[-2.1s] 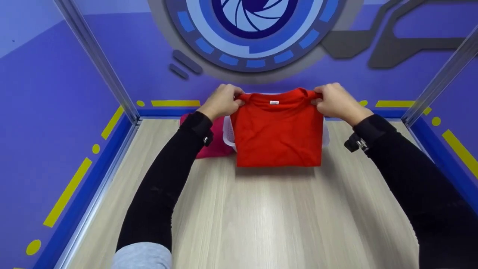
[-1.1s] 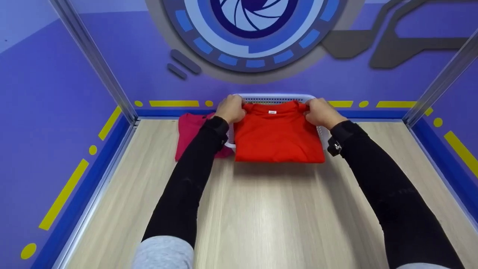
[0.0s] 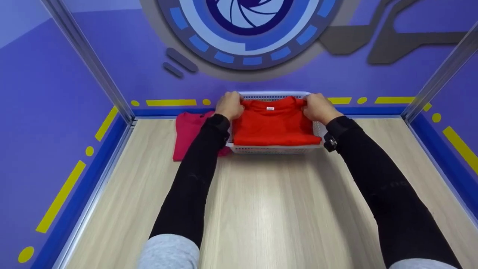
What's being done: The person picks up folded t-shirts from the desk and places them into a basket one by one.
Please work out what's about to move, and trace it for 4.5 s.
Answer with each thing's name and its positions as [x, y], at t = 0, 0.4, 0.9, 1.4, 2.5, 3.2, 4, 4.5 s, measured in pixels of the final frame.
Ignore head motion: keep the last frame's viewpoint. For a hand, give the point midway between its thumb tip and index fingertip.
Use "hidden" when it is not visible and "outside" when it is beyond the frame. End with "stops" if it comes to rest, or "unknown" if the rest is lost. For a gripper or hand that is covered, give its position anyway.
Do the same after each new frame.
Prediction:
left hand: [246, 107] [246, 103] [245, 101] [247, 100] [257, 139] [254, 143] [223, 154] [214, 139]
right hand: [307, 111] [308, 107] [306, 103] [305, 105] [299, 144] [298, 146] [301, 177] [302, 180]

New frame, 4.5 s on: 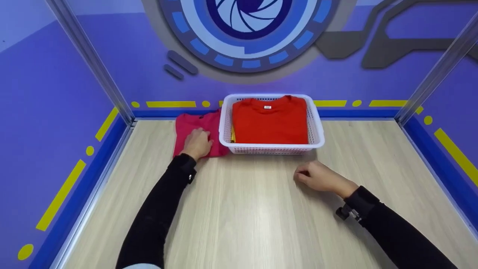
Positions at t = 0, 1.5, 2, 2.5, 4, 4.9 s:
folded pink t-shirt: [202, 134] [199, 159] [200, 172] [203, 175] [250, 189] [274, 191]
left hand: [213, 140] [211, 169] [211, 183] [209, 180] [240, 184] [256, 183]
right hand: [299, 180] [293, 177] [270, 179] [227, 172] [270, 185] [295, 177]

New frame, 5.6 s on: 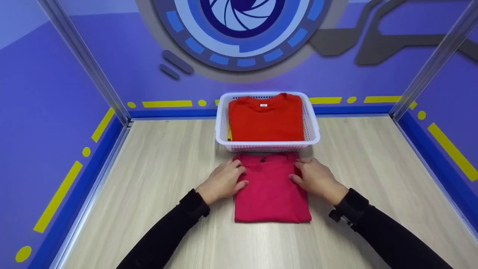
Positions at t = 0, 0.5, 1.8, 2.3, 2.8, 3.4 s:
folded pink t-shirt: [270, 188] [271, 188] [271, 188] [273, 184] [272, 169] [272, 146]
left hand: [248, 181] [242, 163] [245, 165] [247, 160] [246, 150] [247, 132]
right hand: [296, 172] [297, 163] [296, 162] [300, 157] [304, 145] [310, 129]

